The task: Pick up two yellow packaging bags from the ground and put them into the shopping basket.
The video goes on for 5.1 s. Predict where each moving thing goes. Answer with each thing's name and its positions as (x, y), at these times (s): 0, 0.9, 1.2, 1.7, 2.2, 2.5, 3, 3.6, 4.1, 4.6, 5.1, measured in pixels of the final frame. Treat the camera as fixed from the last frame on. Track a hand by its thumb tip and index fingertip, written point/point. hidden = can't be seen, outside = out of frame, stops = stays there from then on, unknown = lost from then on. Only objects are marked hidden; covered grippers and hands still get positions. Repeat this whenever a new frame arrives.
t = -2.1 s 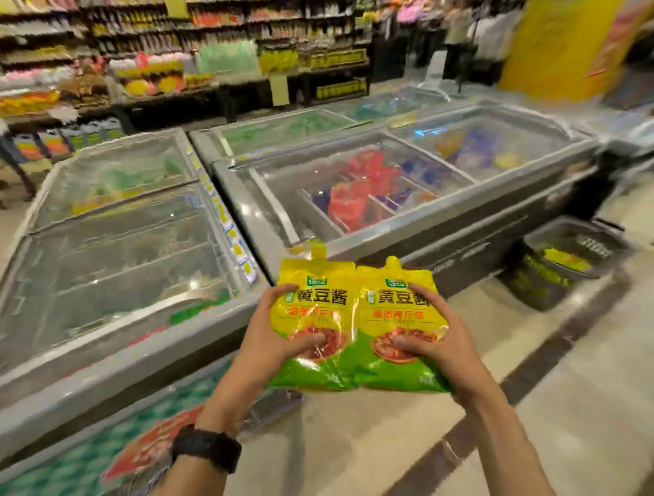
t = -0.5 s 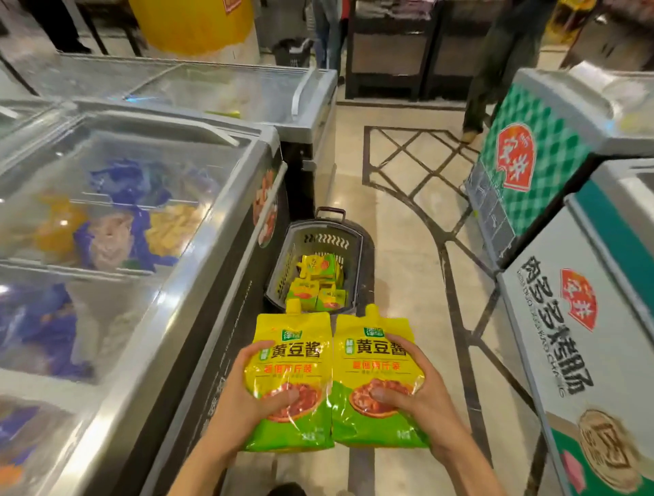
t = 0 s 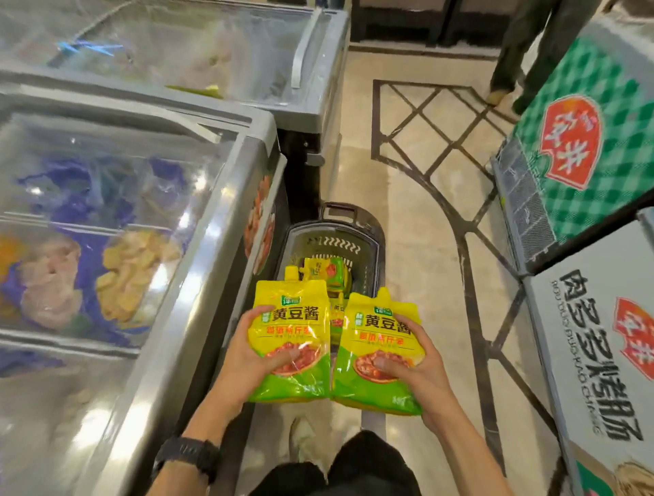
yellow soybean paste pouch: (290, 341) (323, 264) (322, 266) (324, 264) (324, 266) (324, 267) (326, 270) (327, 265) (330, 265) (330, 265) hidden
yellow soybean paste pouch: (378, 353) (343, 289) (341, 303) (339, 303) (339, 315) (339, 306) (339, 313) (339, 307) (340, 309) (340, 309) hidden
left hand: (298, 359)/(277, 314) (328, 261)/(308, 262) (324, 273)/(311, 269) (327, 273)/(319, 266) (343, 274)/(340, 257) (341, 268)/(339, 255) (345, 281)/(345, 263) (330, 286)/(332, 266) (321, 233)/(311, 213) (291, 201)/(261, 182) outside
right hand: (374, 369)/(391, 320) (334, 294)/(342, 280) (336, 311)/(343, 292) (334, 307)/(334, 293) (327, 319)/(334, 306) (331, 306)/(335, 294) (330, 316)/(335, 302) (327, 312)/(333, 300) (337, 240)/(340, 212) (314, 186)/(302, 154) (190, 482)/(115, 472)

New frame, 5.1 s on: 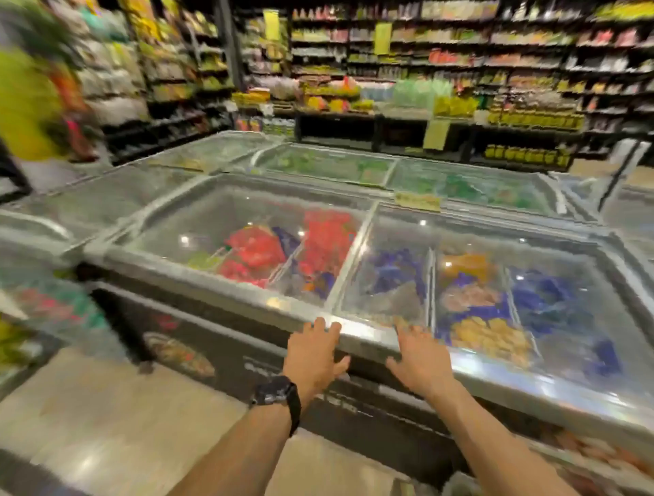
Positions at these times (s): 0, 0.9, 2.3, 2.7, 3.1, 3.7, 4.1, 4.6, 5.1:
left hand: (349, 354)/(338, 323) outside outside outside outside outside outside outside outside
right hand: (385, 358)/(393, 324) outside outside outside outside outside outside outside outside

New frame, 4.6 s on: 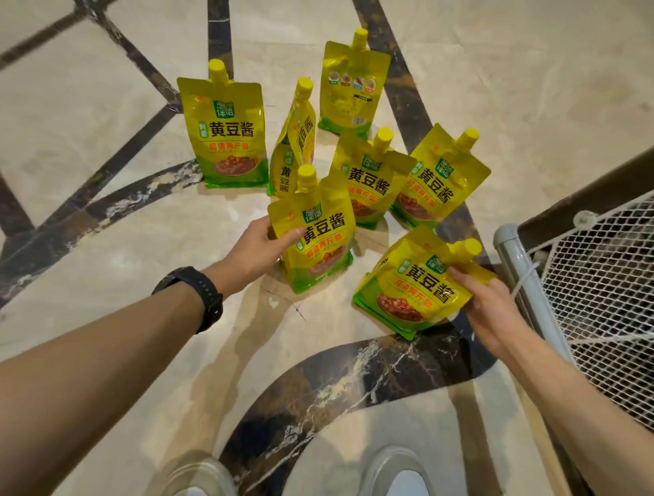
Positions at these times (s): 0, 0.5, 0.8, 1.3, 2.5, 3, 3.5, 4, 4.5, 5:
yellow soybean paste pouch: (315, 230) (309, 226) (313, 224) (259, 234) (274, 279) (272, 280) (275, 282) (275, 287) stops
yellow soybean paste pouch: (419, 284) (391, 291) (382, 284) (357, 311) (352, 274) (351, 279) (353, 288) (354, 283) (352, 288) (355, 293)
left hand: (302, 229)/(307, 218) (293, 218)/(300, 211) (312, 242)/(296, 207) (263, 232)/(237, 225) (256, 263)/(264, 239) (256, 262)/(264, 244) (277, 286)/(276, 245) (281, 283)/(275, 257) (282, 283)/(277, 256) (283, 290)/(275, 263)
right hand: (446, 274)/(440, 261) (394, 262)/(389, 251) (382, 283)/(386, 260) (356, 305)/(365, 285) (349, 283)/(368, 228) (360, 271)/(360, 253) (359, 295)/(361, 267) (353, 288)/(366, 237) (353, 294)/(364, 267) (353, 299)/(364, 272)

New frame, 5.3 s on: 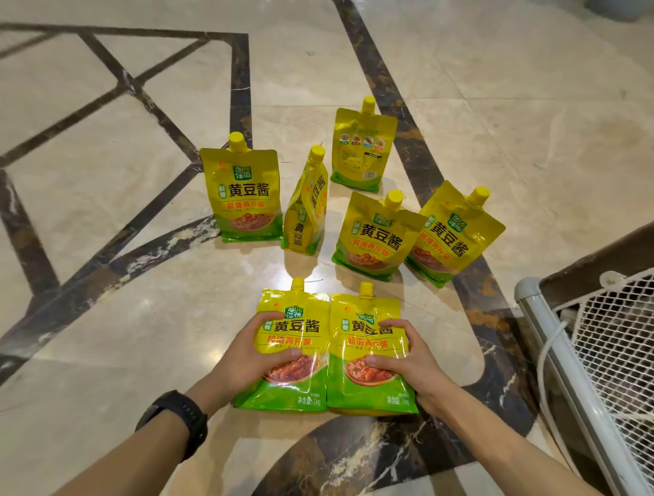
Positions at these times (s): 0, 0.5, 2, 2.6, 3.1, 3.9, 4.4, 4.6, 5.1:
yellow soybean paste pouch: (287, 350) (281, 380) hidden hidden hidden hidden hidden hidden hidden
yellow soybean paste pouch: (369, 354) (375, 382) hidden hidden hidden hidden hidden hidden hidden
left hand: (301, 356)/(289, 320) (294, 392)/(279, 341) unknown
right hand: (366, 364)/(378, 329) (372, 396)/(386, 349) unknown

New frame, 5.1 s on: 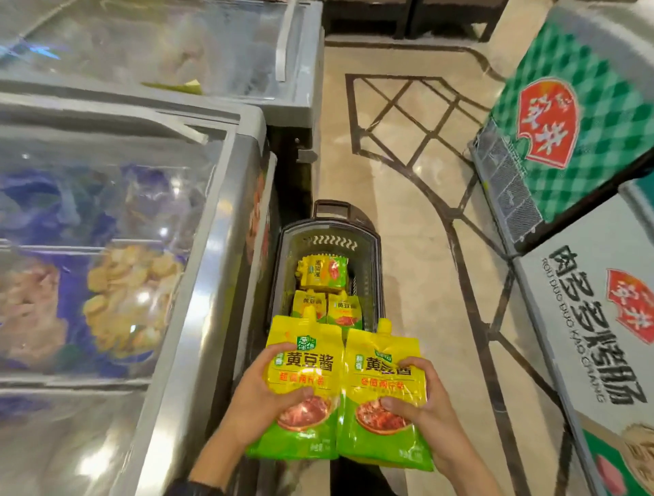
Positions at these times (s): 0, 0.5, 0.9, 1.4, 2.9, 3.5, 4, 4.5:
yellow soybean paste pouch: (299, 388) (313, 295) (310, 298) (310, 301) (305, 309) (308, 298) stops
yellow soybean paste pouch: (384, 398) (349, 297) (341, 301) (341, 303) stops
left hand: (313, 397)/(300, 350) (322, 300)/(311, 283) (315, 304)/(310, 286) (317, 304)/(313, 292) (319, 308)/(316, 293) (322, 282)/(316, 268) (332, 215)/(321, 193) (453, 173)/(441, 134)
right hand: (377, 413)/(395, 371) (348, 305)/(355, 288) (338, 308)/(344, 291) (341, 307)/(336, 285) (332, 310)/(336, 297) (339, 281)/(344, 262) (355, 221)/(367, 194) (484, 191)/(506, 159)

